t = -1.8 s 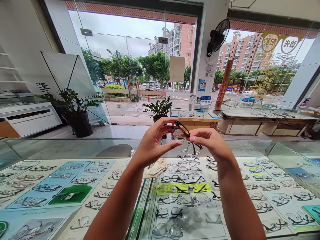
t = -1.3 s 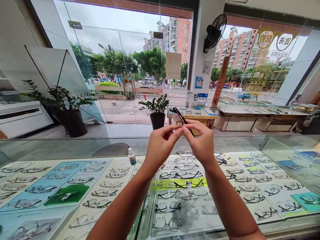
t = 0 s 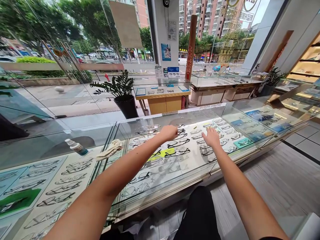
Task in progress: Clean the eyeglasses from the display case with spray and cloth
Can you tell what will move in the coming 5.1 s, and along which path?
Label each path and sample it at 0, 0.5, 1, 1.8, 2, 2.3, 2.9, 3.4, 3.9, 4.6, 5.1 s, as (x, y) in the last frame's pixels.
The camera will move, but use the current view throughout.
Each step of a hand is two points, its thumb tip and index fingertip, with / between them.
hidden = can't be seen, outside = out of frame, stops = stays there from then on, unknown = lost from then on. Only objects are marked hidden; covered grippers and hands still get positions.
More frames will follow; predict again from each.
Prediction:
black half-rim eyeglasses: (180, 129) (125, 136) stops
black half-rim eyeglasses: hidden (175, 132) (176, 131) (121, 132) (112, 137) (110, 137) (116, 137) (112, 136) (113, 137) (111, 138) (96, 139)
left hand: (176, 136)/(176, 136) (174, 133)/(174, 133) (173, 132)/(174, 133) (122, 132)/(126, 132) (113, 136)/(118, 136) (110, 137)/(116, 137) (116, 138)/(120, 139) (114, 138)/(117, 141) (115, 139)/(117, 142) (114, 138)/(118, 140) (97, 134)/(102, 137)
right hand: (203, 132)/(207, 128) (203, 132)/(207, 128) (203, 132)/(207, 128) (187, 128)/(187, 127) (134, 135)/(137, 138) (119, 141)/(120, 141) (123, 140)/(124, 141) (137, 128)/(137, 127) (131, 133)/(129, 129) (127, 140)/(127, 135) (128, 139)/(134, 139)

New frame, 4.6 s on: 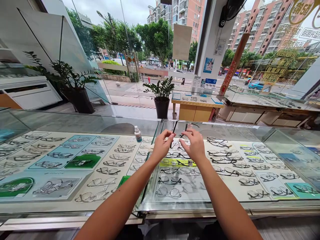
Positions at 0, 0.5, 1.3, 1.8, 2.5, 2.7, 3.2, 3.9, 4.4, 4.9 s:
black half-rim eyeglasses: (174, 133) (164, 131) (171, 134) (169, 132) (179, 137) (181, 137) (188, 135) (184, 136) (177, 144) (176, 144)
small spray bottle: (138, 134) (138, 134) (138, 134) (138, 134) (138, 134) (138, 134) (137, 134) (162, 136) (165, 141) (164, 139)
left hand: (175, 134)/(174, 137) (165, 127)/(164, 130) (174, 132)/(172, 135) (172, 130)/(170, 133) (180, 138)/(179, 139) (179, 137)/(181, 139) (145, 133)/(133, 128) (157, 124)/(165, 140) (169, 132)/(168, 143) (170, 132)/(167, 142)
right hand: (181, 139)/(181, 134) (181, 139)/(185, 140) (184, 137)/(185, 135) (174, 146)/(177, 148) (177, 142)/(176, 139) (179, 140)/(178, 140) (187, 136)/(183, 138) (182, 137)/(180, 142) (175, 143)/(173, 150) (174, 144)/(173, 150)

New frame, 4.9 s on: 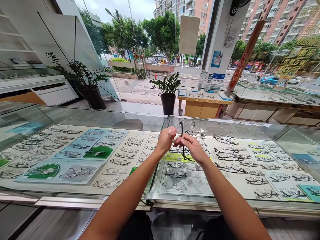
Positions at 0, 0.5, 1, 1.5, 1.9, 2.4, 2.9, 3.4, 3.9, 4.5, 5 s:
black half-rim eyeglasses: (182, 139) (193, 131) (191, 132) (192, 131) (193, 131) (195, 130) (194, 130) (189, 135) (186, 137) (185, 139) (184, 139)
small spray bottle: (170, 134) (178, 139) (169, 131) (146, 128) stops
beige cleaning cloth: (167, 141) (167, 141) (167, 141) (167, 141) (167, 141) (173, 138) (175, 133) (179, 129) (181, 131) (183, 134) (189, 132)
left hand: (176, 128)/(173, 137) (185, 136)/(177, 144) (175, 127)/(172, 134) (151, 129)/(149, 126) (152, 123)/(145, 117) (169, 144)/(169, 140) (167, 124)/(168, 127) (174, 127)/(172, 123) (171, 123)/(174, 126) (179, 128)/(173, 122) (182, 130)/(184, 132)
right hand: (180, 139)/(179, 145) (190, 130)/(187, 134) (190, 131)/(187, 135) (191, 131)/(187, 134) (192, 130)/(188, 134) (193, 129)/(190, 132) (192, 130)/(189, 133) (187, 133)/(184, 137) (184, 136)/(180, 141) (182, 138)/(180, 144) (183, 140)/(180, 145)

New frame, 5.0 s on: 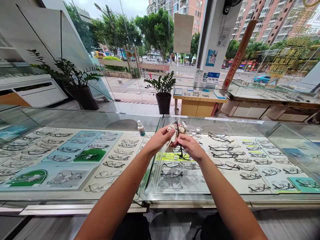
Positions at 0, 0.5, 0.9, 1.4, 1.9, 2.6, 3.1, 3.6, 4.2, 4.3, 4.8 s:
black half-rim eyeglasses: (178, 139) (177, 139) (175, 139) (175, 140) (175, 140) (178, 138) (178, 138) (190, 127) (185, 130) stops
beige cleaning cloth: (176, 132) (175, 133) (174, 132) (175, 134) (175, 134) (174, 133) (174, 132) (179, 142) (180, 144) (179, 144) (178, 142)
left hand: (176, 129)/(178, 131) (178, 130)/(178, 132) (169, 122)/(174, 134) (170, 124)/(171, 138) (172, 125)/(172, 136) (173, 126)/(175, 133) (169, 122)/(174, 130) (180, 132)/(185, 133) (183, 136)/(186, 132) (181, 132)/(185, 132) (185, 136)/(185, 131)
right hand: (177, 139)/(175, 145) (175, 140)/(172, 145) (173, 139)/(171, 144) (172, 142)/(170, 146) (173, 141)/(170, 145) (177, 138)/(174, 140) (175, 138)/(173, 140) (189, 128)/(186, 129) (184, 131)/(181, 131) (182, 132)/(180, 131) (183, 132)/(182, 132)

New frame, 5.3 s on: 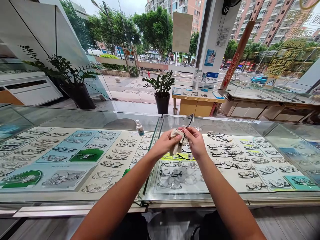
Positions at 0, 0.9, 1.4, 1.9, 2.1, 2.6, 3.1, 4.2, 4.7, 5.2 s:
black half-rim eyeglasses: (185, 131) (184, 131) (188, 129) (191, 127) (189, 128) (179, 125) (178, 131) (187, 90) stops
beige cleaning cloth: (177, 141) (175, 141) (176, 137) (160, 127) (160, 134) (143, 143) (143, 143) hidden hidden hidden
left hand: (184, 136)/(183, 134) (184, 137)/(183, 131) (179, 129)/(178, 135) (163, 122)/(162, 132) (162, 133)/(157, 133) (179, 136)/(170, 116) (181, 137)/(173, 122) (178, 95)/(159, 76) (180, 96)/(163, 78) (182, 98)/(166, 80)
right hand: (184, 130)/(183, 131) (183, 131)/(183, 132) (187, 128)/(187, 128) (192, 126)/(190, 128) (190, 127)/(189, 130) (187, 131)/(185, 134) (186, 133)/(185, 137) (203, 103)/(212, 87) (202, 103)/(210, 88) (203, 103)/(211, 89)

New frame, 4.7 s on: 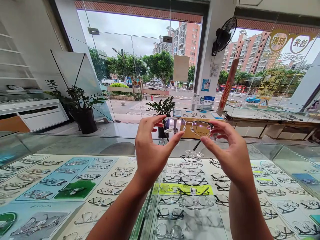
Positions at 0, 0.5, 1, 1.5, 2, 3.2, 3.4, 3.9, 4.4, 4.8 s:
left hand: (182, 132)/(167, 117) (184, 133)/(169, 118) (184, 133)/(171, 118) (184, 133)/(172, 120) (185, 133)/(173, 120) (178, 128)/(164, 113) (178, 128)/(167, 114) stops
right hand: (202, 137)/(209, 123) (204, 137)/(210, 124) (205, 137)/(211, 123) (206, 137)/(213, 123) (206, 137)/(214, 122) (197, 132)/(203, 116) (196, 133)/(202, 116) (197, 132)/(202, 116) stops

